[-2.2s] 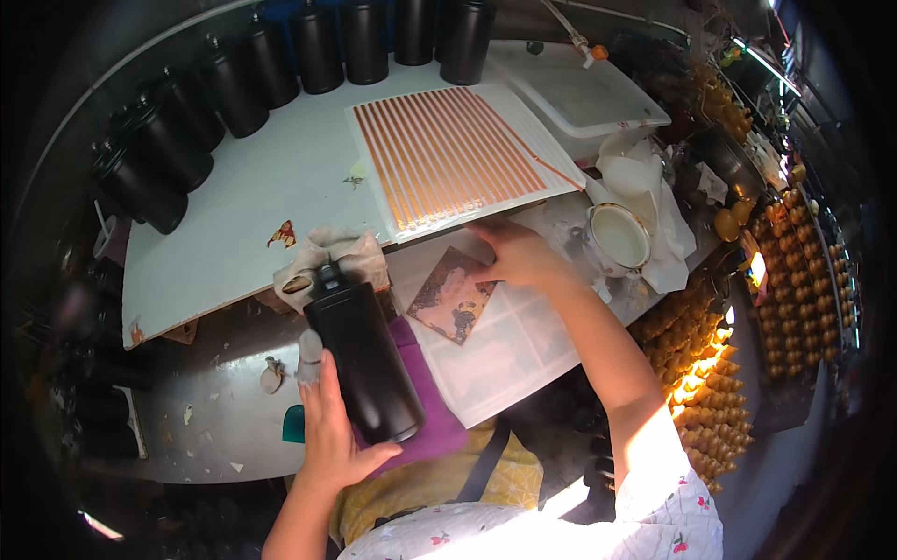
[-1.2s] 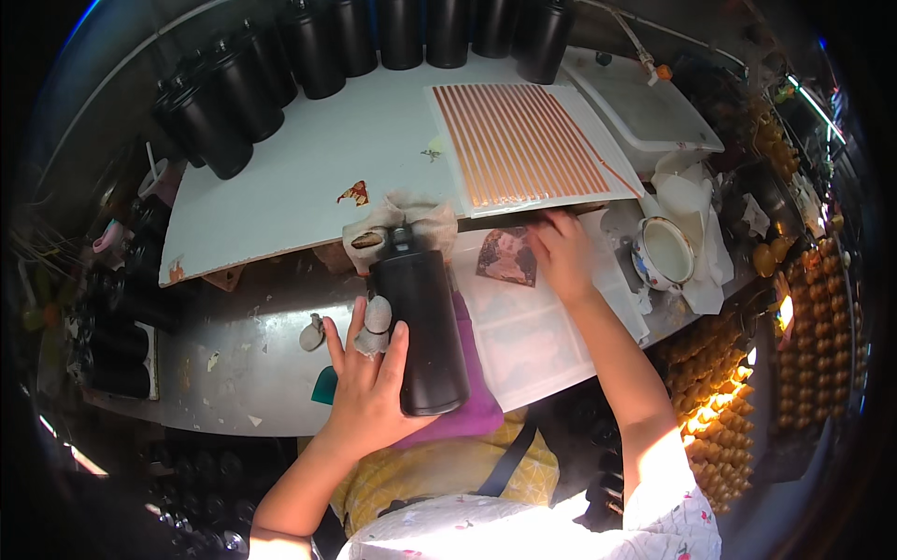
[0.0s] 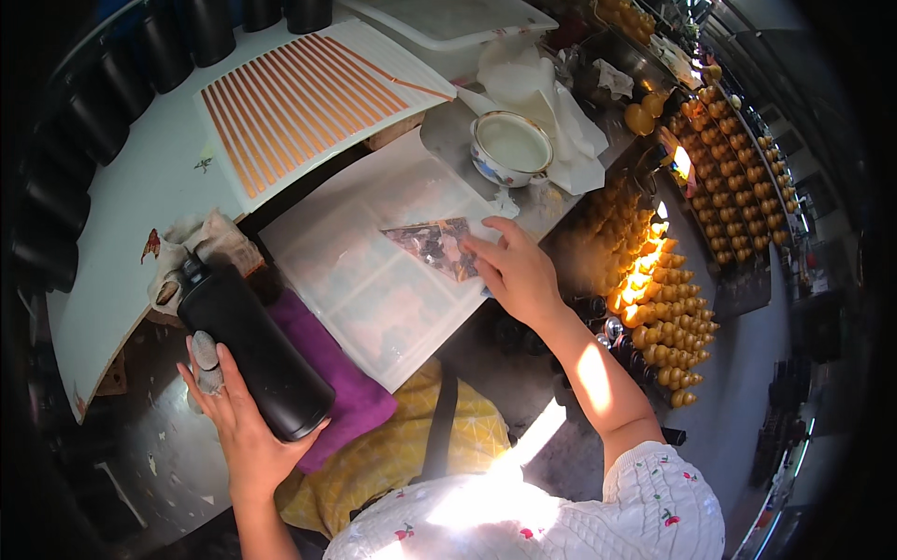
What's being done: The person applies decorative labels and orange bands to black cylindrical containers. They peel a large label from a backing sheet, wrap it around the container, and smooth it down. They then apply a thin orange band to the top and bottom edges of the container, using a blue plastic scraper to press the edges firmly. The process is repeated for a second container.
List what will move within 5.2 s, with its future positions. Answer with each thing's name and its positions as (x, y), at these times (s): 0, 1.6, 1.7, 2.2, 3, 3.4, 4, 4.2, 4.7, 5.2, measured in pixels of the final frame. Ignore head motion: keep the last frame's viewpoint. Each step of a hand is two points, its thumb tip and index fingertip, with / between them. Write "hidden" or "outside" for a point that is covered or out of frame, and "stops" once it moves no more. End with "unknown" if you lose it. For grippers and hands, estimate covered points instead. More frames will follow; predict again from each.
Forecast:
black cylindrical bottle: hidden (264, 367) (264, 367) (264, 367) (264, 367) (264, 367) (264, 367) (252, 350) (250, 350) (246, 354)
ornate black and gold label: (435, 246) (446, 253) (446, 254) (444, 247) (452, 272) (469, 283) (507, 147) (518, 140) (371, 323) (310, 432)
blue plastic scraper: hidden (482, 289) (482, 290) (470, 293) (503, 355) (494, 331) (544, 170) (532, 190) (445, 327) (397, 443)
right hand: (483, 266)/(469, 237) (476, 281)/(482, 258) (475, 282)/(480, 259) (466, 288)/(458, 269) (496, 307)/(508, 284) (500, 288)/(514, 295) (525, 135)/(534, 131) (537, 119)/(541, 110) (427, 274)/(427, 268) (360, 379)/(340, 393)

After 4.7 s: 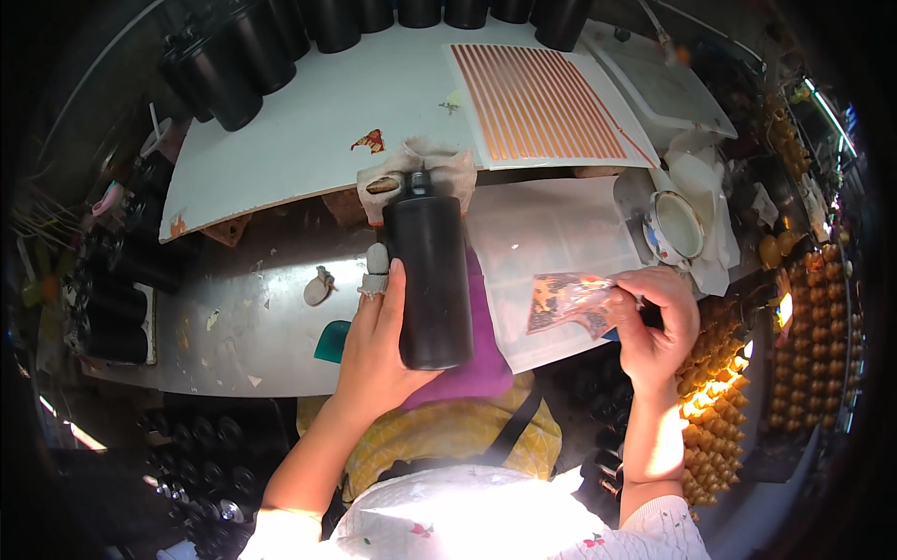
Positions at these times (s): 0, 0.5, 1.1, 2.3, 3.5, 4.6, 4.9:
ornate black and gold label: (572, 302) (528, 352) (436, 300) (433, 285) stops
blue plastic scraper: (611, 333) (573, 392) (494, 301) (506, 340) (503, 369) (493, 309) (496, 308)
left hand: (449, 355)/(395, 258) (486, 378)/(435, 276) (384, 243)/(382, 257) (401, 297)/(390, 300) (402, 334)/(391, 335) (436, 337)/(377, 237) (442, 333)/(381, 229)
right hand: (615, 289)/(625, 283) (566, 334)/(569, 331) (463, 242)/(463, 226) (474, 284)/(480, 255) (471, 327)/(480, 285) (453, 333)/(469, 222) (459, 333)/(471, 219)

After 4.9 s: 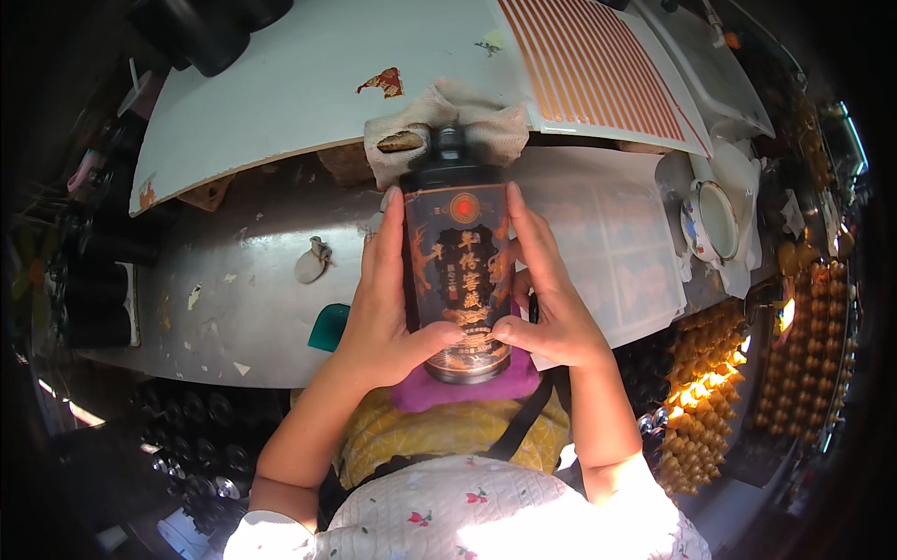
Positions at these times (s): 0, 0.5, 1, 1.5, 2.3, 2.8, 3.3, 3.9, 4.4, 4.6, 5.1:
black cylindrical bottle: (460, 266) (461, 269) (463, 267) (462, 269) (456, 266) (455, 264) (447, 265) (443, 268) (419, 265) stops
ornate black and gold label: (461, 273) (465, 275) (470, 277) (467, 275) (455, 274) (450, 271) (445, 272) (442, 274) (410, 278) stops
blue plastic scraper: (534, 308) (535, 307) (537, 308) (537, 307) (544, 333) (547, 341) (560, 287) (484, 383) (486, 380) (504, 239) (506, 150)
left hand: (469, 340)/(391, 196) (471, 333)/(397, 194) (475, 344)/(409, 215) (471, 320)/(396, 194) (439, 353)/(391, 244) (451, 389)/(364, 233) (475, 369)/(388, 255) (469, 362)/(385, 250) (447, 368)/(371, 256) (447, 373)/(383, 260) (437, 364)/(393, 257)
right hand: (487, 336)/(509, 191) (493, 338)/(513, 188) (501, 340)/(511, 194) (495, 339)/(528, 190) (496, 351)/(506, 229) (518, 305)/(521, 218) (556, 306)/(585, 239) (497, 394)/(495, 390) (499, 388)/(505, 380) (500, 259)/(511, 231) (505, 188)/(515, 156)

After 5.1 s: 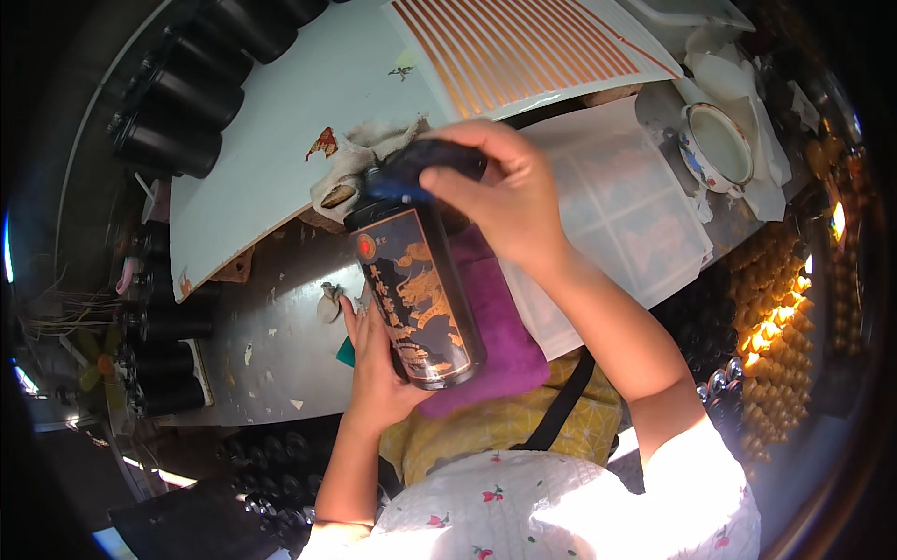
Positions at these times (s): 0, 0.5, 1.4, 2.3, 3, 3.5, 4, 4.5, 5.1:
black cylindrical bottle: (415, 287) (424, 283) (437, 275) (442, 275) (455, 259) (460, 270) (450, 261) (455, 272) (444, 271)
ornate black and gold label: (409, 297) (424, 289) (440, 281) (455, 279) (465, 241) (476, 275) (448, 216) (469, 269) (452, 280)
blue plastic scraper: (421, 171) (457, 377) (415, 334) (431, 406) (403, 317) (467, 258) (384, 292) (434, 379) (484, 427)
left hand: (454, 371)/(385, 287) (460, 366)/(376, 285) (463, 368)/(376, 300) (483, 365)/(363, 311) (494, 367)/(406, 299) (496, 373)/(399, 298) (495, 372)/(394, 300) (479, 363)/(395, 297) (474, 368)/(388, 291)
right hand: (433, 204)/(431, 172) (487, 399)/(466, 394) (451, 345)/(430, 347) (458, 390)/(432, 387) (428, 344)/(385, 318) (450, 281)/(452, 260) (390, 297)/(356, 282) (453, 389)/(426, 386) (508, 421)/(491, 411)

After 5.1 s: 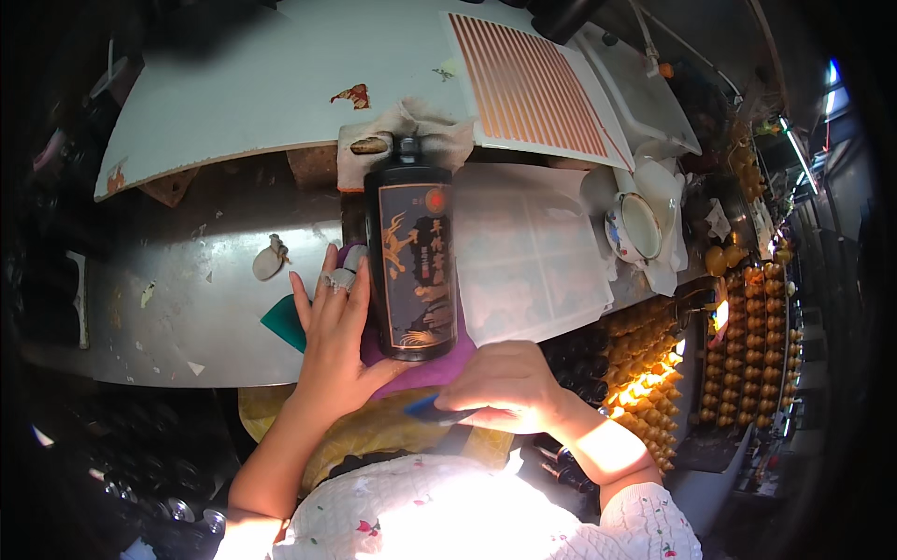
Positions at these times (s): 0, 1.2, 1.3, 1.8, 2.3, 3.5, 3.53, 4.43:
ornate black and gold label: (418, 266) (399, 266) (399, 266) (399, 266) (404, 274) (416, 266) stops
blue plastic scraper: (437, 409) (604, 184) (609, 182) (630, 175) (632, 226) (522, 238) stops
thin orange band: hidden (587, 103) (578, 100) (607, 122) (611, 153) (431, 191) stops
left hand: (415, 356)/(362, 257) (322, 317)/(306, 258) (320, 314)/(306, 257) (363, 347)/(331, 267) (391, 360)/(364, 278) (357, 192)/(349, 202) stops
right hand: (457, 406)/(453, 390) (618, 148)/(628, 146) (605, 134)/(618, 142) (625, 142)/(619, 144) (629, 171)/(626, 166) (498, 182)/(501, 187) (498, 183)/(502, 188) (506, 184)/(508, 190)

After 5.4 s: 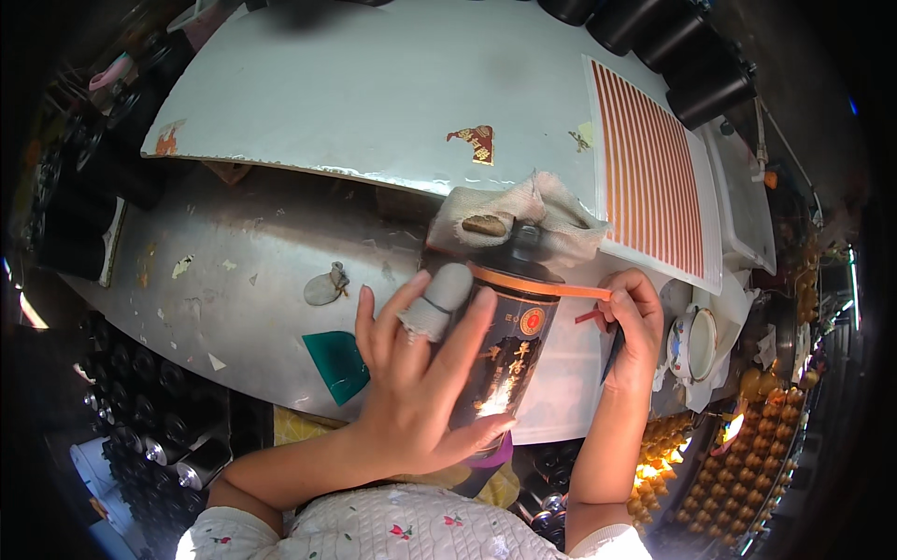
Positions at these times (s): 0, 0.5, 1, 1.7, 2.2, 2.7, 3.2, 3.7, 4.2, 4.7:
black cylindrical bottle: (495, 350) (493, 351) (495, 351) (492, 349) (479, 350) (480, 352) (479, 350) (479, 349) (465, 333) (451, 342)
ornate black and gold label: (505, 361) (499, 362) (499, 362) (490, 359) (479, 361) (474, 362) (475, 360) (481, 358) (453, 334) hidden
blue plastic scraper: (612, 353) (613, 353) (612, 352) (611, 351) (607, 351) (638, 426) (631, 382) (612, 365) (591, 355) (596, 360)
thin orange band: (540, 287) (539, 286) (538, 286) (535, 287) (523, 282) (559, 312) (544, 295) (539, 291) (515, 280) (517, 282)
left hand: (517, 416)/(494, 304) (499, 384)/(451, 259) (499, 386)/(454, 267) (513, 414)/(444, 256) (478, 455)/(480, 367) (503, 393)/(449, 252) (501, 386)/(462, 253) (487, 385)/(483, 277) (502, 425)/(558, 369) (432, 455)/(409, 326)
right hand: (613, 290)/(612, 297) (612, 290)/(611, 298) (612, 291)/(611, 299) (612, 289)/(608, 293) (594, 296)/(601, 297) (621, 366)/(629, 358) (624, 325)/(626, 325) (607, 306)/(609, 314) (581, 299)/(579, 301) (587, 299)/(583, 303)

